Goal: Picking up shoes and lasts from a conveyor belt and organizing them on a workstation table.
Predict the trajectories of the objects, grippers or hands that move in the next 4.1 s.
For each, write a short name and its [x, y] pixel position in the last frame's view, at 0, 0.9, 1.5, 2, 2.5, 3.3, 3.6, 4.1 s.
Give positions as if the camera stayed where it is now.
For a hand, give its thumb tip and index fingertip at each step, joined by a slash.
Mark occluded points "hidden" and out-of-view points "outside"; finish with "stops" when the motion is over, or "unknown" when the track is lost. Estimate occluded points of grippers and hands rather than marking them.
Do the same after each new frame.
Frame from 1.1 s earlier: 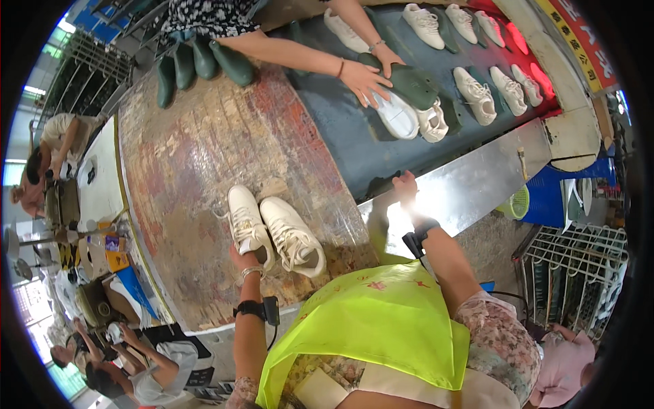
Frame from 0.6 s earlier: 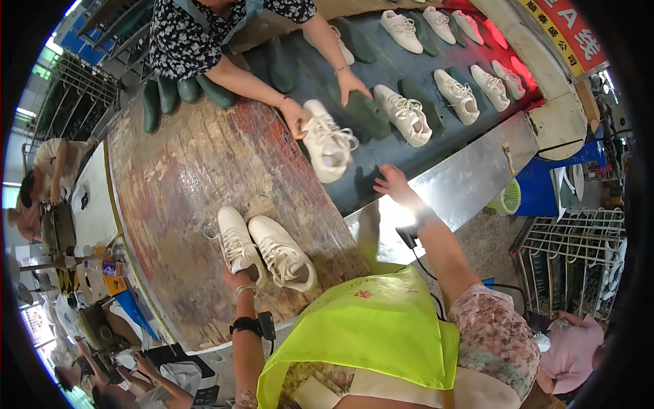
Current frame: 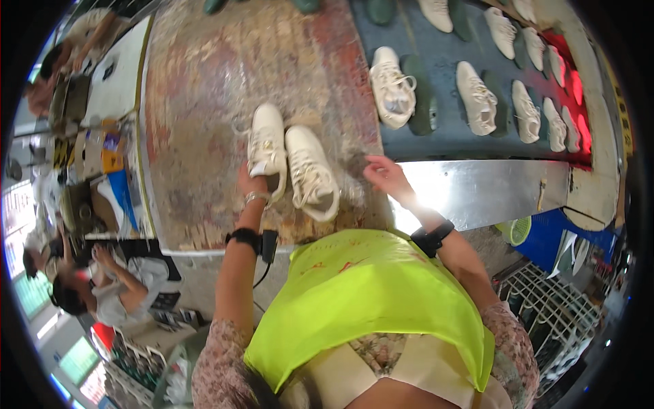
white lace-up sneaker: [268, 150] [310, 150] [306, 144] [300, 137] [262, 126] [278, 136] [276, 151] [272, 171]
white lace-up sneaker: [312, 173] [346, 145] [348, 142] [343, 135] [308, 127] [319, 138] [352, 36] [373, 3]
left hand: [256, 168]/[250, 160] [307, 172]/[299, 157] [336, 164]/[317, 164] [335, 162]/[319, 164] [293, 152]/[275, 155] [315, 174]/[291, 173] [308, 187]/[289, 193] [288, 209]/[277, 205]
right hand: [368, 174]/[371, 159] [363, 163]/[363, 148] [379, 174]/[375, 173] [377, 172]/[370, 172] [374, 170]/[371, 173] [336, 158]/[341, 137] [386, 32]/[380, 25] outside

